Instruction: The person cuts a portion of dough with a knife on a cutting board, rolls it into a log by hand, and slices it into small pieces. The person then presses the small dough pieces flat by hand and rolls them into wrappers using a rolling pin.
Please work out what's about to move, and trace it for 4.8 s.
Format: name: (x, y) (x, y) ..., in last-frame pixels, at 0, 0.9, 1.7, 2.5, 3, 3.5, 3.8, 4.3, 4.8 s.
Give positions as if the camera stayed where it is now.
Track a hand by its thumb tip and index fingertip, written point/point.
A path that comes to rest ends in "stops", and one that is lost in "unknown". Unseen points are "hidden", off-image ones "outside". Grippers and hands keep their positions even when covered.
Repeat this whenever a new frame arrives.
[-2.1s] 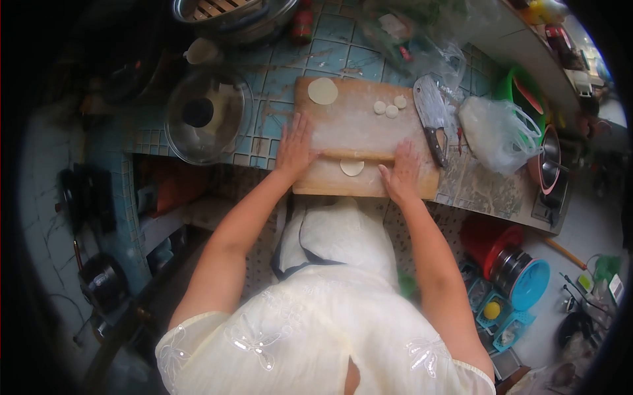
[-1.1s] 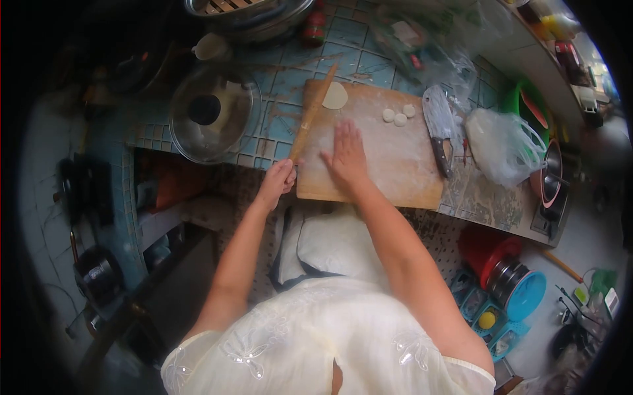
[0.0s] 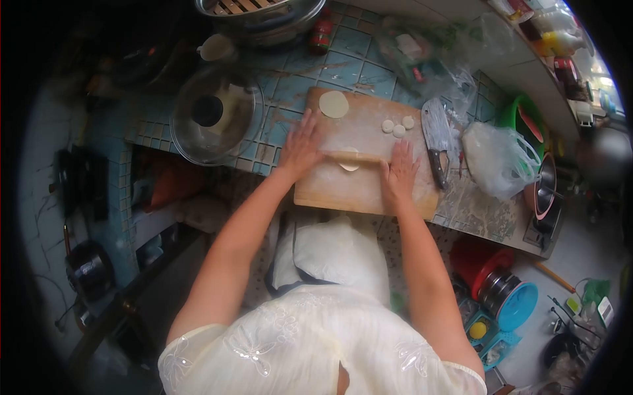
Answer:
wooden rolling pin: (350, 157) (347, 163) (346, 171) (350, 162) (342, 182) (345, 169) (341, 180) (352, 163) (342, 176)
round dough wrapper: (349, 160) (350, 164) (354, 168) (351, 172) stops
right hand: (381, 167)/(397, 144) (378, 172)/(396, 148) (372, 193)/(390, 166) unknown

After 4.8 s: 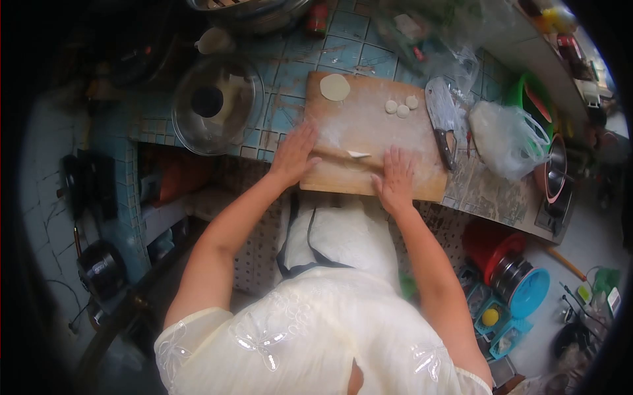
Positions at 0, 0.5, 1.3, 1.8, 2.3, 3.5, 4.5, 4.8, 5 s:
wooden rolling pin: (346, 159) (335, 157) (344, 181) (342, 125) (297, 128) (293, 135) (319, 129) (335, 128) (337, 131)
round dough wrapper: (358, 156) (360, 152) (347, 97) (333, 87) stops
small round dough piece: (391, 107) (391, 107) (391, 107) (391, 107) (379, 124) (395, 115) (359, 155) stops
left hand: (317, 161)/(316, 129) (358, 148)/(364, 133) (341, 94)/(339, 89) (317, 162)/(314, 148) (294, 167)/(286, 158) (284, 174)/(276, 164) (307, 172)/(302, 162) (319, 173)/(315, 159) (324, 174)/(318, 161)

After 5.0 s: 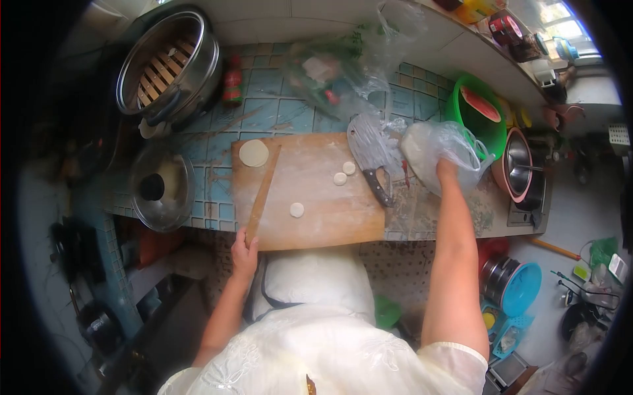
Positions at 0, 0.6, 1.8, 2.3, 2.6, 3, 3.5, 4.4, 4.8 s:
wooden rolling pin: (261, 197) (257, 201) (238, 215) (254, 210) (272, 219) (269, 209) (274, 224) (276, 217) (278, 229)
left hand: (255, 239)/(249, 227) (250, 241)/(243, 229) (236, 254)/(228, 243) (236, 241)/(229, 229) (264, 226)/(256, 202) (248, 204)/(228, 177) (254, 232)/(239, 202) (256, 217)/(237, 190) (255, 232)/(239, 203)
right hand: (441, 154)/(441, 149) (352, 208)/(349, 201) (278, 221)/(286, 194) (287, 227)/(287, 201) (310, 214)/(312, 189) unknown

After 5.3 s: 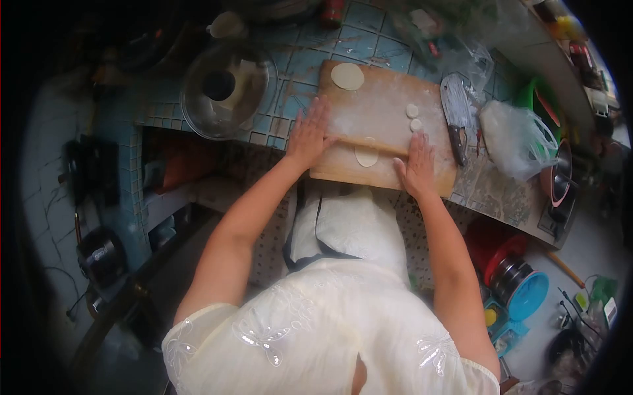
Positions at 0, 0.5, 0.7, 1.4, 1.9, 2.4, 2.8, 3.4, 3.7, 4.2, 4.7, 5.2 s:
wooden rolling pin: (363, 143) (356, 163) (364, 142) (364, 142) (366, 109) (324, 97) (296, 123) (307, 121) (320, 113) (340, 119) (365, 138) (363, 139)
small round dough piece: (367, 152) (367, 153) (367, 156) (369, 160) (359, 91) (347, 75) (339, 73) (357, 122) (359, 131) (361, 146) stops
left hand: (334, 145)/(327, 110) (327, 164)/(324, 132) (337, 137)/(337, 104) (339, 135)/(334, 103) (322, 133)/(321, 124) (293, 141)/(304, 148) (277, 170)/(290, 172) (285, 167)/(296, 168) (293, 163)/(303, 166) (299, 153)/(296, 150) (340, 136)/(336, 108) (333, 134)/(322, 100)

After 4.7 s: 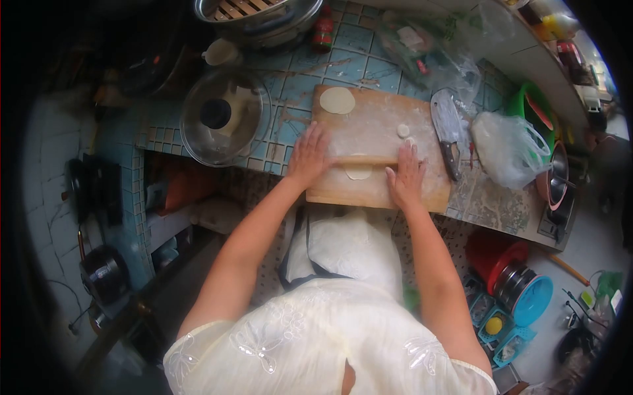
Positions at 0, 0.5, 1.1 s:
left hand: (333, 160)/(329, 133) (327, 158)/(315, 125) (329, 150)/(318, 118)

